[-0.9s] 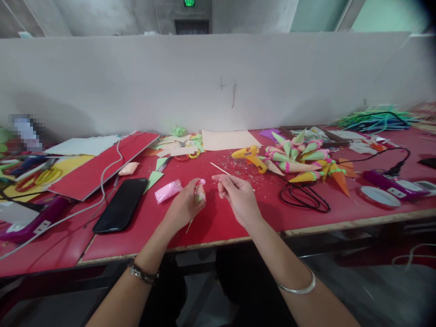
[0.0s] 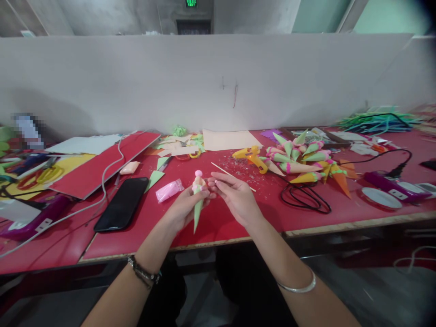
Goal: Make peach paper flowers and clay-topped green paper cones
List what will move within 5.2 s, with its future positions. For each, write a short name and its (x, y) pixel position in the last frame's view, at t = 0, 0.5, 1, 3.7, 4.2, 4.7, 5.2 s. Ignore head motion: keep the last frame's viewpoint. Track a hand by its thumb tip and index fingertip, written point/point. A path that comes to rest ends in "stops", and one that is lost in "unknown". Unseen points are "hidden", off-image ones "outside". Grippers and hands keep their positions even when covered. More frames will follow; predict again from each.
green paper cone with pink clay top: (198, 198) (202, 196) (202, 194) (216, 194) (216, 196) stops
left hand: (211, 191)/(211, 188) (217, 195)/(209, 183) (218, 198)/(207, 180) unknown
right hand: (216, 182)/(214, 174) (217, 181)/(213, 177) (207, 191)/(204, 190) (218, 183)/(216, 187) (216, 185)/(215, 188) stops

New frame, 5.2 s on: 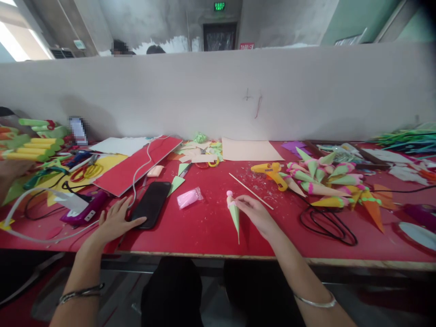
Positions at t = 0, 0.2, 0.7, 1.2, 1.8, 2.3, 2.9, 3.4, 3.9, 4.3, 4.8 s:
green paper cone with pink clay top: (234, 212) (235, 212) (234, 211) (236, 195) (231, 204) (231, 203) (233, 202) (230, 200) (230, 200) (228, 199) (237, 203)
left hand: (142, 213)/(131, 197) (142, 213)/(132, 197) (143, 200)/(139, 188) (246, 205)/(246, 190) (225, 212)/(235, 196) (228, 212)/(227, 205) (225, 210)/(232, 197) (230, 209)/(230, 199) (230, 208)/(231, 206) (232, 209)/(230, 209) (240, 210)/(241, 208)
right hand: (235, 200)/(233, 203) (236, 201)/(233, 203) (235, 200)/(234, 203) (239, 198)/(238, 198) (226, 217)/(222, 215) (230, 210)/(225, 211) (228, 214)/(224, 210) (233, 206)/(230, 205) (229, 209)/(235, 203) (236, 207)/(241, 196) (230, 208)/(233, 192)

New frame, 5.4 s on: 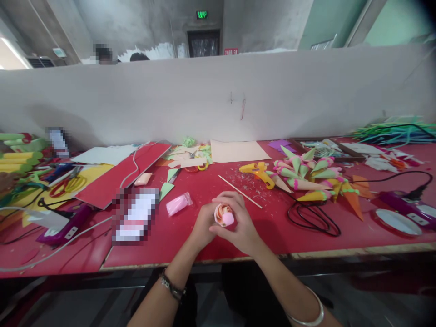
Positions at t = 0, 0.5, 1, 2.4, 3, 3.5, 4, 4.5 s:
green paper cone with pink clay top: (223, 215) (218, 223) (222, 217) (232, 205) (225, 201) (306, 169) (307, 171) hidden
left hand: (228, 216)/(226, 221) (224, 219)/(222, 221) (220, 221)/(225, 221) (233, 223)/(230, 223) (230, 217)/(228, 218) (231, 222)/(233, 215) (228, 221)/(230, 218) (227, 224)/(230, 221)
right hand: (211, 227)/(213, 204) (207, 232)/(207, 213) (212, 227)/(213, 212) (226, 209)/(224, 196) (223, 208)/(220, 198) (302, 172)/(305, 161) (306, 169)/(316, 169) unknown

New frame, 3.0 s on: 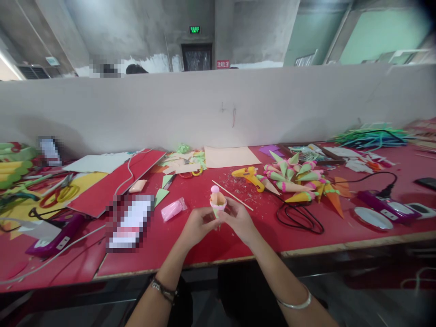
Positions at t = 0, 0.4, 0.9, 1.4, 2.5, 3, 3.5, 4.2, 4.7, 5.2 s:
green paper cone with pink clay top: (218, 204) (289, 173) (294, 174) hidden hidden hidden hidden hidden hidden hidden
left hand: (223, 220)/(221, 221) (224, 225)/(226, 218) (221, 224)/(223, 221) (221, 227)/(224, 224) (223, 259)/(225, 246) (223, 262)/(227, 248) (226, 261)/(227, 248) (226, 262)/(229, 247) (222, 260)/(228, 244) (223, 247)/(228, 238)
right hand: (216, 212)/(212, 202) (285, 176)/(288, 165) (292, 173)/(302, 173) unknown

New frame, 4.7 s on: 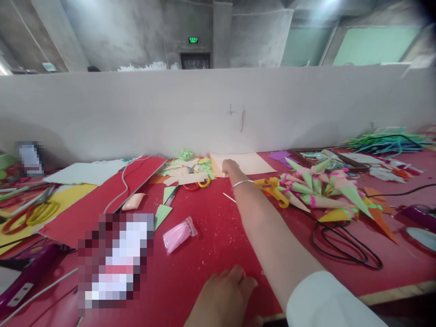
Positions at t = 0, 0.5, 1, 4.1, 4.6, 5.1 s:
peach paper sheet: (244, 163) (238, 160) (221, 293) hidden hidden hidden
left hand: (257, 321)/(258, 288) (254, 297)/(257, 278) (168, 278)/(187, 268) unknown
right hand: (221, 171)/(224, 170) (226, 144)/(228, 144) outside unknown

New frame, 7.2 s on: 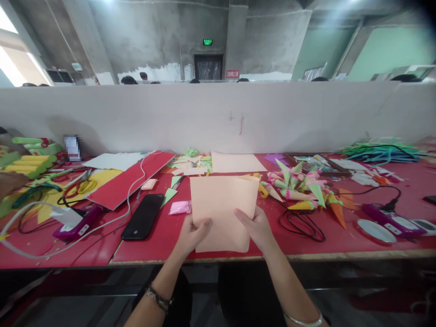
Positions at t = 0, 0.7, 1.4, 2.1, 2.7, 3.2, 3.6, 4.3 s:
peach paper sheet: (223, 213) (225, 215) (226, 216) (227, 218) (216, 224) (215, 243) (212, 240) (209, 237)
left hand: (212, 220)/(210, 221) (209, 210)/(207, 222) (211, 210)/(207, 224) (212, 213)/(216, 219) (208, 203)/(199, 219) (216, 216)/(201, 223) (207, 207)/(206, 210) (211, 216)/(209, 218)
right hand: (234, 210)/(232, 206) (236, 210)/(233, 207) (237, 210)/(235, 208) (236, 213)/(235, 206) (237, 208)/(242, 188) (239, 207)/(245, 221) (238, 208)/(247, 223) (241, 218)/(241, 214)

